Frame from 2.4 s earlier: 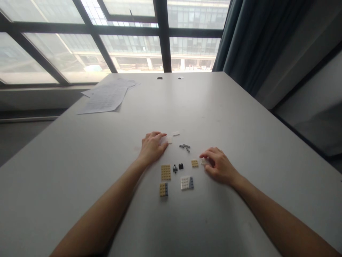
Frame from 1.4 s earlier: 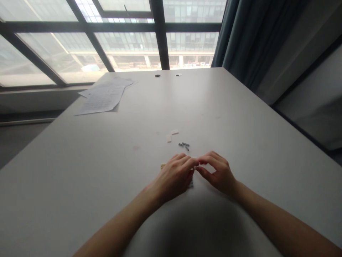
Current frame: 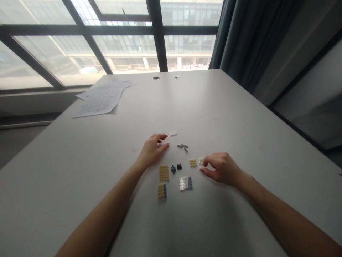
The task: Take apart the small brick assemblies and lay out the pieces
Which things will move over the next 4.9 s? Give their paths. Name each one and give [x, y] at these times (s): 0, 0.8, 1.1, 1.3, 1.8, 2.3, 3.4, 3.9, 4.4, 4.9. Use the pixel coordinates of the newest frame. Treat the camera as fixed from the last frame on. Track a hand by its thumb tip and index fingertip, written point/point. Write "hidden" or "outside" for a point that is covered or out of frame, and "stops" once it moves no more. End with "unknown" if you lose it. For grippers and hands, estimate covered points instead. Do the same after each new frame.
white flat tile: [167, 141] [161, 144] [159, 148] [159, 146] [158, 147] [159, 147] [164, 150] [165, 154] [165, 155] [165, 157]
thin white tile strip: [174, 134] [174, 134] [174, 134] [174, 134] [174, 134] [173, 133] [183, 144] [169, 153] [171, 154] [169, 156]
left hand: [168, 143]/[167, 137] [161, 147]/[163, 142] [158, 148]/[159, 147] [157, 149]/[159, 151] [158, 152]/[159, 154] [158, 152]/[159, 152] [162, 151]/[163, 151] [163, 152]/[164, 152] [162, 156]/[166, 151] [163, 157]/[168, 154]
right hand: [202, 168]/[206, 168] [203, 161]/[205, 163] [202, 161]/[204, 164] [200, 155]/[201, 156] [176, 134]/[174, 130] [176, 134]/[175, 134] [184, 148]/[185, 145] [170, 152]/[170, 153] [175, 156]/[173, 151] [172, 159]/[170, 155]

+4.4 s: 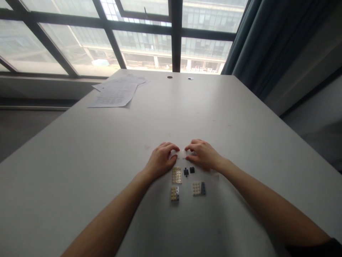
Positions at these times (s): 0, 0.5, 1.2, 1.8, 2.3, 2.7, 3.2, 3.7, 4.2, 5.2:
long gray brick strip: hidden hidden hidden [196, 148] [197, 146] [191, 153] [190, 157] stops
left hand: [174, 156]/[179, 152] [175, 157]/[180, 155] [176, 158]/[180, 156] [177, 156]/[180, 155] [178, 155]/[181, 154] [184, 158]/[188, 153] [188, 162]/[189, 159] [186, 159]/[185, 161] [186, 159]/[184, 161] [188, 161]/[186, 160]
right hand: [187, 157]/[184, 152] [184, 160]/[182, 156] [182, 161]/[181, 155] [197, 150]/[196, 150] [198, 147]/[197, 148] [193, 152]/[191, 151] [190, 156]/[190, 155] [191, 154]/[189, 155] [192, 158]/[189, 157] [191, 158]/[190, 156]

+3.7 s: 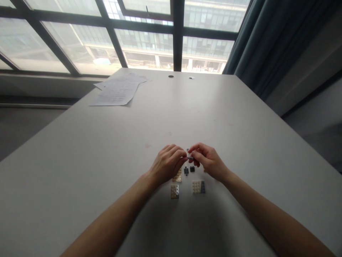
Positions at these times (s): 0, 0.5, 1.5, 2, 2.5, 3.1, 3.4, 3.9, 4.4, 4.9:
left hand: [186, 158]/[185, 160] [187, 158]/[184, 160] [189, 160]/[186, 159] [190, 164]/[184, 163] [190, 164]/[185, 162] [190, 164]/[185, 162] [191, 163]/[186, 161] [187, 159]/[184, 160] [186, 161]/[185, 161] [186, 163]/[191, 157]
right hand: [192, 153]/[189, 154] [193, 157]/[189, 156] [192, 157]/[190, 155] [191, 155]/[191, 154] [191, 156]/[191, 154] [191, 157]/[191, 156] [192, 157]/[191, 156] [192, 159]/[189, 156] [188, 161]/[188, 159] [188, 162]/[189, 161]

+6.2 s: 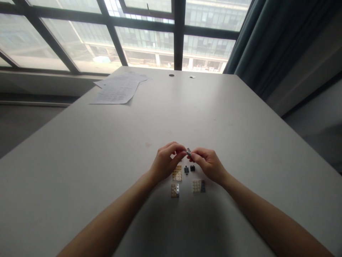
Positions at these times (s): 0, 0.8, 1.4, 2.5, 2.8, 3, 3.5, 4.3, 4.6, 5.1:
long gray brick strip: [189, 153] [193, 155] [207, 184] stops
small gray brick: [189, 149] [189, 149] [189, 149] [189, 149] [189, 149] [189, 149] [189, 149] [191, 149] [193, 145] [190, 141]
left hand: [186, 152]/[185, 153] [185, 151]/[185, 155] [184, 155]/[185, 156] [202, 195]/[199, 192] [202, 196]/[199, 193] [202, 196]/[199, 193] [194, 168]/[193, 168] [192, 151]/[195, 148] [195, 149]/[197, 143] [190, 137]/[187, 140]
right hand: [192, 155]/[189, 161] [192, 161]/[193, 152] [207, 189]/[207, 179] [208, 191]/[206, 180] [207, 190]/[206, 180] [207, 190]/[206, 180] [215, 177]/[214, 169] [219, 172]/[216, 167] [220, 170]/[218, 165] [218, 162]/[215, 159]

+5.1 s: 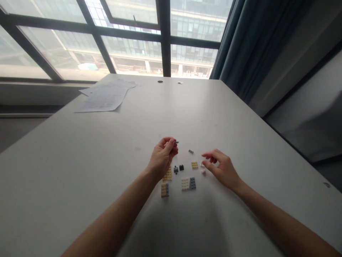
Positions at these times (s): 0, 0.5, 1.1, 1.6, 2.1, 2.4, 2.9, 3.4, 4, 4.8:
small gray brick: [177, 142] [181, 147] [186, 156] stops
small gray brick: [191, 151] [191, 151] [191, 153] [190, 154] [188, 155] [188, 156] [188, 155] [188, 155] [188, 155] [206, 145]
left hand: [176, 138]/[175, 142] [181, 144]/[180, 147] [186, 150]/[186, 154] [185, 158]/[180, 158] [184, 153]/[184, 155] [184, 153]/[184, 156] [182, 151]/[184, 151] [185, 148]/[186, 149] [144, 152]/[145, 151] [173, 178]/[174, 162]
right hand: [204, 160]/[202, 157] [194, 154]/[189, 151] [194, 151]/[189, 154] [191, 155]/[190, 153] [189, 156]/[187, 154] [189, 157]/[187, 155] [192, 150]/[190, 145] [207, 165]/[203, 159] [202, 174]/[200, 173] [185, 171]/[183, 159]

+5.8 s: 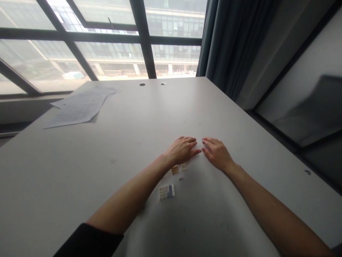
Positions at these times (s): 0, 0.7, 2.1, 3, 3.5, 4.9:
large tan studded plate: [138, 189] [138, 189] [140, 185] [188, 153] [192, 152] [189, 153]
small white studded plate: [184, 167] [184, 167] [183, 168] [200, 150] [199, 151] [196, 152]
left hand: [201, 151]/[198, 147] [143, 185]/[149, 179] [145, 187]/[147, 180] [189, 156]/[191, 151] [193, 155]/[195, 148] [148, 212]/[148, 191]
right hand: [204, 148]/[201, 142] [187, 170]/[182, 165] [186, 171]/[181, 166] [199, 149]/[199, 148] [200, 152]/[199, 150] [188, 172]/[186, 172]

